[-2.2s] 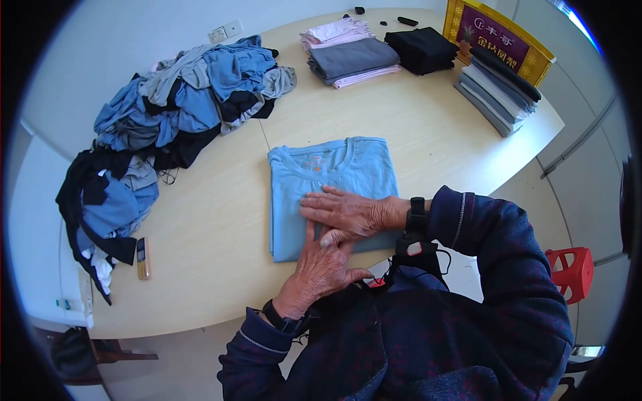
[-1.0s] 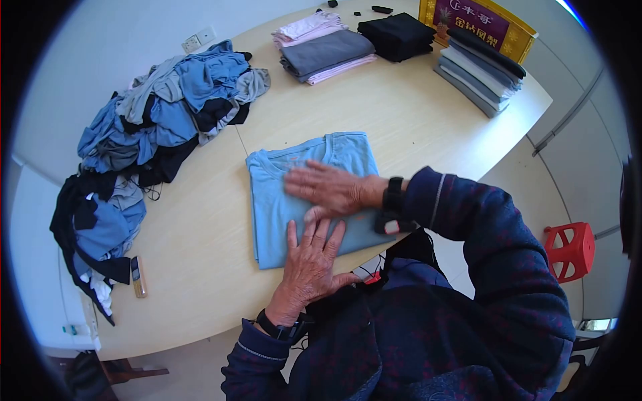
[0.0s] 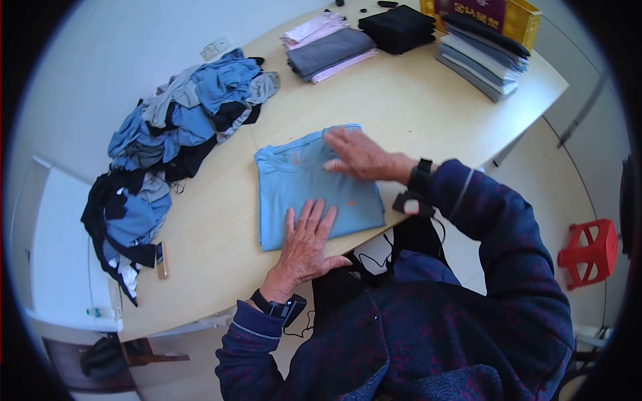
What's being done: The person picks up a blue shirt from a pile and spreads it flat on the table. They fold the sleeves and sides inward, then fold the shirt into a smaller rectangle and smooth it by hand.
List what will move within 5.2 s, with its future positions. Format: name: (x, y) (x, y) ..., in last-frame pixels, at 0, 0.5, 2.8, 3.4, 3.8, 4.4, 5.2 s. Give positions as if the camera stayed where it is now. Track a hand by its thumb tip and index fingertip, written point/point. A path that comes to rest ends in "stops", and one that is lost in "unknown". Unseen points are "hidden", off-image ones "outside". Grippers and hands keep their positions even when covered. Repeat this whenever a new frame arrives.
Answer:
left hand: (347, 262)/(332, 209) (279, 214)/(271, 200) (257, 169)/(258, 177) (259, 172)/(258, 178) (254, 174)/(254, 176) (262, 202)/(257, 207) (262, 194)/(259, 202)
right hand: (327, 169)/(325, 135) (311, 217)/(296, 193) stops

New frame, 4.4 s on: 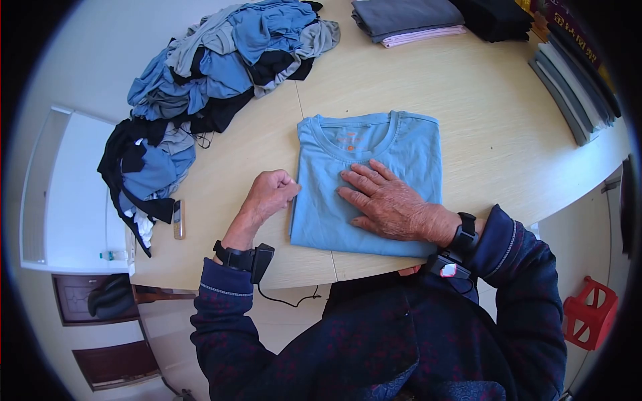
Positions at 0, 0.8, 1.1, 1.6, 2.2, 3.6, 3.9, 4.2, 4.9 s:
left hand: (299, 185)/(293, 190) (301, 177)/(296, 185) (294, 177)/(292, 183) (294, 178)/(288, 181) (312, 153)/(307, 143) (339, 173)/(313, 135) (339, 214)/(314, 172) (341, 276)/(338, 223) (340, 283)/(335, 224)

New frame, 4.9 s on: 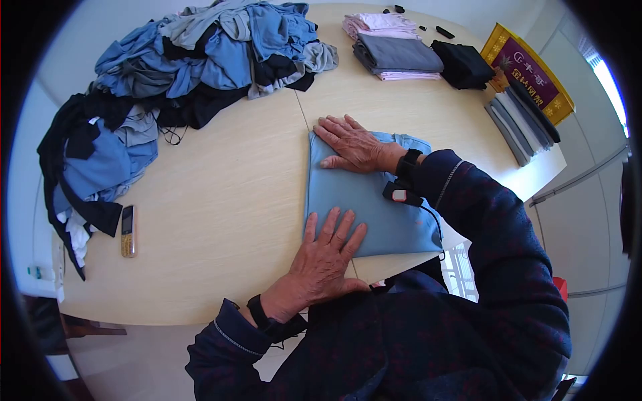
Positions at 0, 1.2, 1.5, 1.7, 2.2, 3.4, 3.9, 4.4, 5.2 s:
left hand: (366, 288)/(361, 227) (380, 283)/(380, 224) (383, 281)/(381, 223) (385, 283)/(379, 224) (410, 254)/(404, 205) (424, 145)/(433, 151) (423, 145)/(433, 142) (410, 196)/(419, 168) (409, 267)/(403, 212)
right hand: (322, 168)/(317, 129) (380, 249)/(382, 201) (388, 253)/(392, 203) (420, 241)/(427, 195) (448, 243)/(445, 224) (444, 256)/(437, 247) (443, 254)/(439, 244) (445, 253)/(437, 238) (405, 181)/(403, 143)

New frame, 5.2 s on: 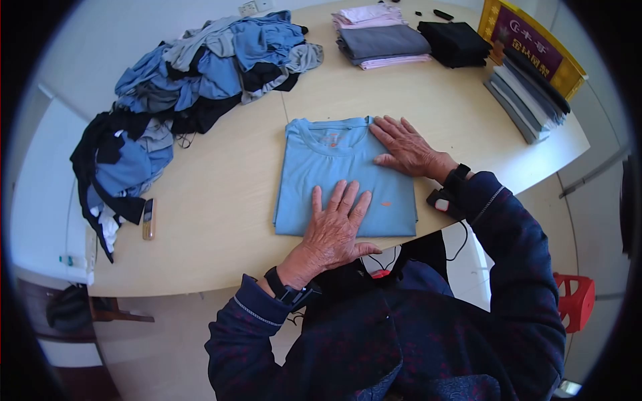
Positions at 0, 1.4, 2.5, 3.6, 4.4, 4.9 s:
light blue T-shirt: (345, 176) (345, 176) (357, 183) (375, 198) (379, 198) (382, 208)
left hand: (376, 250)/(366, 194) (340, 218)/(323, 170) (313, 193)/(304, 160) (342, 272)/(332, 221) (350, 258)/(364, 239) (353, 266)/(363, 251)
right hand: (375, 163)/(374, 127) (351, 207)/(345, 166) (385, 209)/(373, 187) (416, 215)/(409, 197) (436, 247)/(428, 215) (426, 238)/(418, 217)

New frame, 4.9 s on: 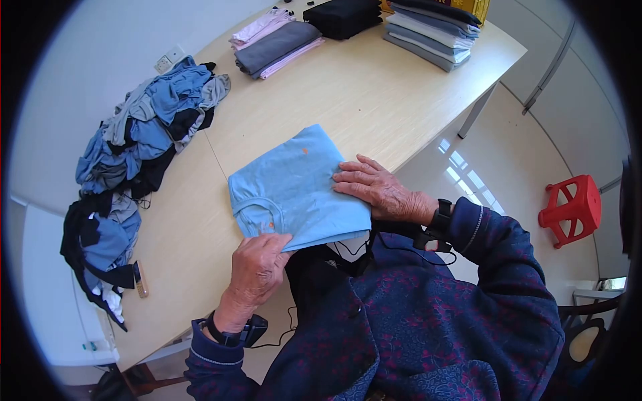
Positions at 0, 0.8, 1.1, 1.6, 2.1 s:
light blue T-shirt: (299, 192) (285, 177) (283, 180) (275, 178) (277, 180)
left hand: (286, 253)/(288, 237) (259, 177)/(252, 188) (256, 180)/(242, 185) (302, 213)/(279, 167) (289, 219)/(262, 171)
right hand: (359, 204)/(336, 187) (323, 148)/(336, 154) (325, 147)/(338, 144) (285, 185)/(274, 153) (298, 175)/(294, 141)

